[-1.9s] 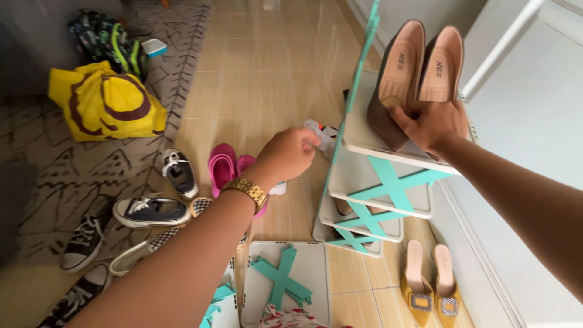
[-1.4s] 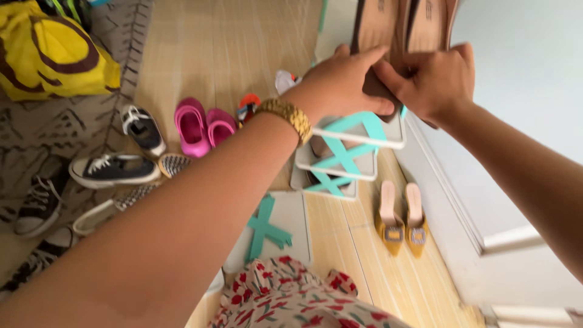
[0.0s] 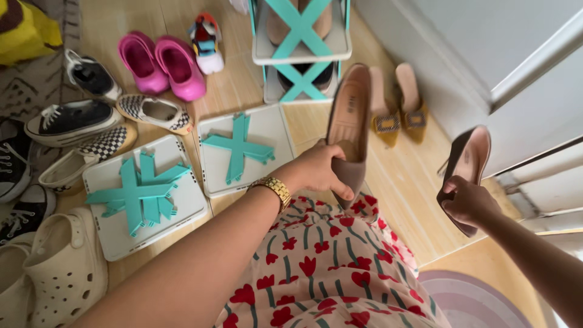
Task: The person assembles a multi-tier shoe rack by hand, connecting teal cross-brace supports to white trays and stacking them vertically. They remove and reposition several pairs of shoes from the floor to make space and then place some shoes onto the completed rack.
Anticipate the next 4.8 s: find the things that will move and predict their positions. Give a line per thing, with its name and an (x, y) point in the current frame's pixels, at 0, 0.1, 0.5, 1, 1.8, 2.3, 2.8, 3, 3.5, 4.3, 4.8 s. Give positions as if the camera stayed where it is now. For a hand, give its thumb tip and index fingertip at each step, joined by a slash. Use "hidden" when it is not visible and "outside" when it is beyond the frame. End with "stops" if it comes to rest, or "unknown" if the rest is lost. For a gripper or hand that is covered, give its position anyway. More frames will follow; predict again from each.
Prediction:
taupe pointed high-heel pump: (350, 130) (356, 128) (363, 122) (389, 122) (400, 132) stops
taupe pointed high-heel pump: (465, 178) (455, 171) (439, 140) (430, 129) stops
white and teal tiered shoe rack: (301, 41) (301, 41) (301, 41) (301, 41) (301, 41) (301, 41) outside outside outside outside outside
left hand: (347, 200)/(340, 160) (347, 197)/(343, 159) (357, 184)/(353, 152) (381, 180)/(385, 154) (317, 116)/(325, 100) (248, 26)/(248, 3) outside outside outside outside outside
right hand: (446, 205)/(446, 191) (438, 201)/(438, 190) (418, 164)/(418, 157) (375, 191)/(384, 157) (385, 115)/(390, 112) outside outside outside outside outside outside

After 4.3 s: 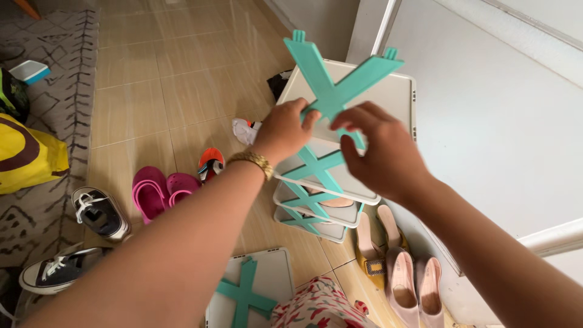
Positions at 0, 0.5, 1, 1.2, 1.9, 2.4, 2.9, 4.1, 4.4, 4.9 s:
white and teal tiered shoe rack: (339, 155) (344, 153) (338, 154) (341, 153) (316, 152) (320, 154) (316, 164) (319, 165) (320, 161) (316, 163)
teal X-shaped cross brace: (332, 98) (361, 105) (356, 106) (358, 102) (298, 101) (290, 98) (283, 111) (273, 101) (283, 98) (292, 105)
left hand: (316, 114)/(306, 117) (293, 130)/(291, 123) (297, 137)/(301, 140) (301, 135)/(305, 139) (252, 119)/(256, 121) (278, 147)/(280, 155) (291, 146)/(294, 150) (299, 137)/(301, 149) (289, 136)/(277, 143) (288, 144)/(255, 123)
right hand: (349, 144)/(340, 130) (332, 146)/(330, 135) (311, 150)/(308, 141) (312, 147)/(307, 140) (360, 142)/(368, 122) (293, 116)/(289, 137) (264, 117)/(280, 143) (252, 106)/(285, 132) (266, 98)/(282, 127) (278, 104)/(269, 115)

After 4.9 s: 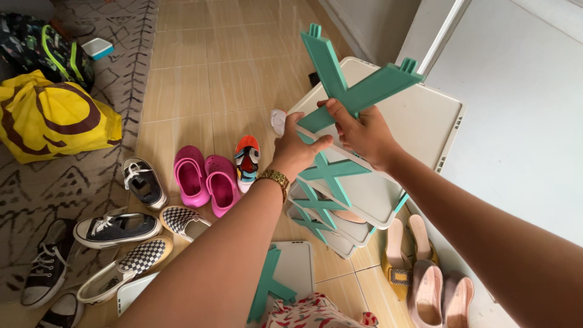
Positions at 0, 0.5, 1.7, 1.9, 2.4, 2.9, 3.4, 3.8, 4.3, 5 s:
white and teal tiered shoe rack: (360, 164) (351, 156) (340, 143) (339, 140) (342, 140) (330, 141) (316, 140) (313, 151) stops
teal X-shaped cross brace: (346, 102) (334, 99) (396, 102) (410, 89) (410, 99) (353, 87) (311, 85) (375, 33) (409, 119) outside
left hand: (332, 141)/(301, 116) (288, 110)/(288, 114) (334, 133)/(311, 146) (333, 135)/(313, 148) (338, 142)/(314, 144) (300, 134)/(301, 141) (267, 119)/(264, 106) (292, 57)/(291, 59) (281, 42)/(288, 50) (273, 262)/(277, 243)
right hand: (330, 100)/(318, 109) (339, 143)/(348, 134) (365, 99)/(362, 110) (383, 87)/(377, 95) (387, 122)/(392, 126) (380, 120)/(387, 117) (332, 122)/(334, 115) (357, 91)/(349, 98) (427, 75)/(412, 87) (363, 267)/(354, 257)

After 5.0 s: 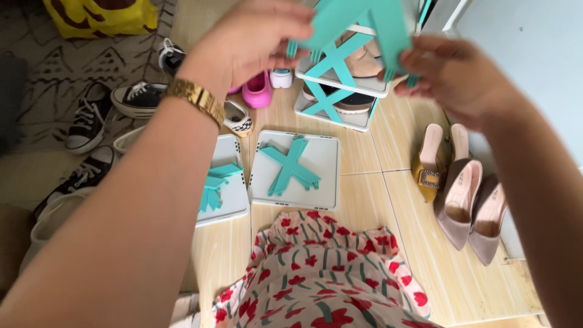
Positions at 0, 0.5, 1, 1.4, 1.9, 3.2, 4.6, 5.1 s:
white and teal tiered shoe rack: (351, 73) (351, 73) (351, 73) (351, 73) (351, 73) (376, 36) (424, 59) (417, 62)
teal X-shaped cross brace: (364, 7) (256, 163) (253, 150) (284, 133) (291, 86) stops
left hand: (309, 33)/(315, 25) (247, 162)/(247, 159) (245, 170)/(247, 165) (264, 157)/(259, 155) (293, 12)/(288, 15) (389, 7)/(388, 20) outside outside/(365, 7)
right hand: (405, 57)/(395, 58) (360, 173)/(352, 171) (357, 183)/(349, 182) (343, 173)/(338, 175) (384, 38)/(376, 42) outside outside outside

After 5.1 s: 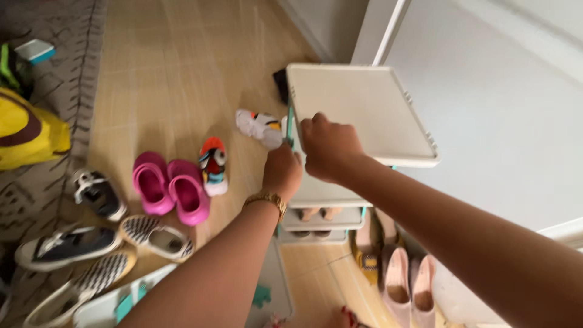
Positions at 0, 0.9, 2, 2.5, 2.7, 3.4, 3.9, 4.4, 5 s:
white and teal tiered shoe rack: (346, 153) (299, 142) (290, 136) (291, 137) (292, 137) (293, 138) (291, 140) (283, 141) (292, 147)
left hand: (296, 148)/(292, 152) (301, 174)/(293, 163) (317, 173)/(313, 173) (325, 173)/(318, 179) (324, 170)/(318, 170) (328, 172)/(320, 175) (331, 170)/(321, 178) (297, 153)/(294, 148) (301, 189)/(287, 177)
right hand: (315, 154)/(314, 133) (346, 168)/(358, 135) (305, 169)/(299, 126) (317, 168)/(301, 128) (312, 171)/(303, 127) (307, 175)/(311, 151) (312, 172)/(316, 153) (349, 129)/(347, 123) (352, 130)/(337, 130)

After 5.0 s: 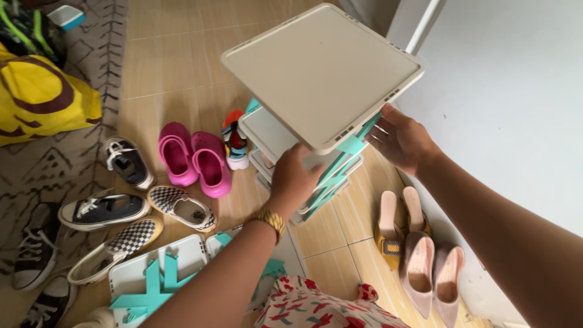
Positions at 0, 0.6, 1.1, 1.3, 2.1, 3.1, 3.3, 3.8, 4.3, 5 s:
white and teal tiered shoe rack: (314, 123) (344, 123) (353, 118) (349, 117) (345, 114) (329, 115) (333, 111) stops
left hand: (325, 168)/(310, 155) (288, 176)/(288, 166) (358, 132)/(372, 93) (368, 132)/(394, 97) (370, 127)/(385, 104) (279, 79)/(264, 83) (295, 95)/(289, 107) (243, 18)/(236, 27) (205, 17)/(203, 28) outside
right hand: (384, 105)/(366, 105) (383, 137)/(375, 131) (367, 135)/(387, 128) (361, 135)/(383, 130) (370, 151)/(395, 136) (386, 135)/(392, 116) (387, 133)/(392, 108) (392, 134)/(396, 107) (396, 131)/(397, 108) (396, 132)/(393, 103)

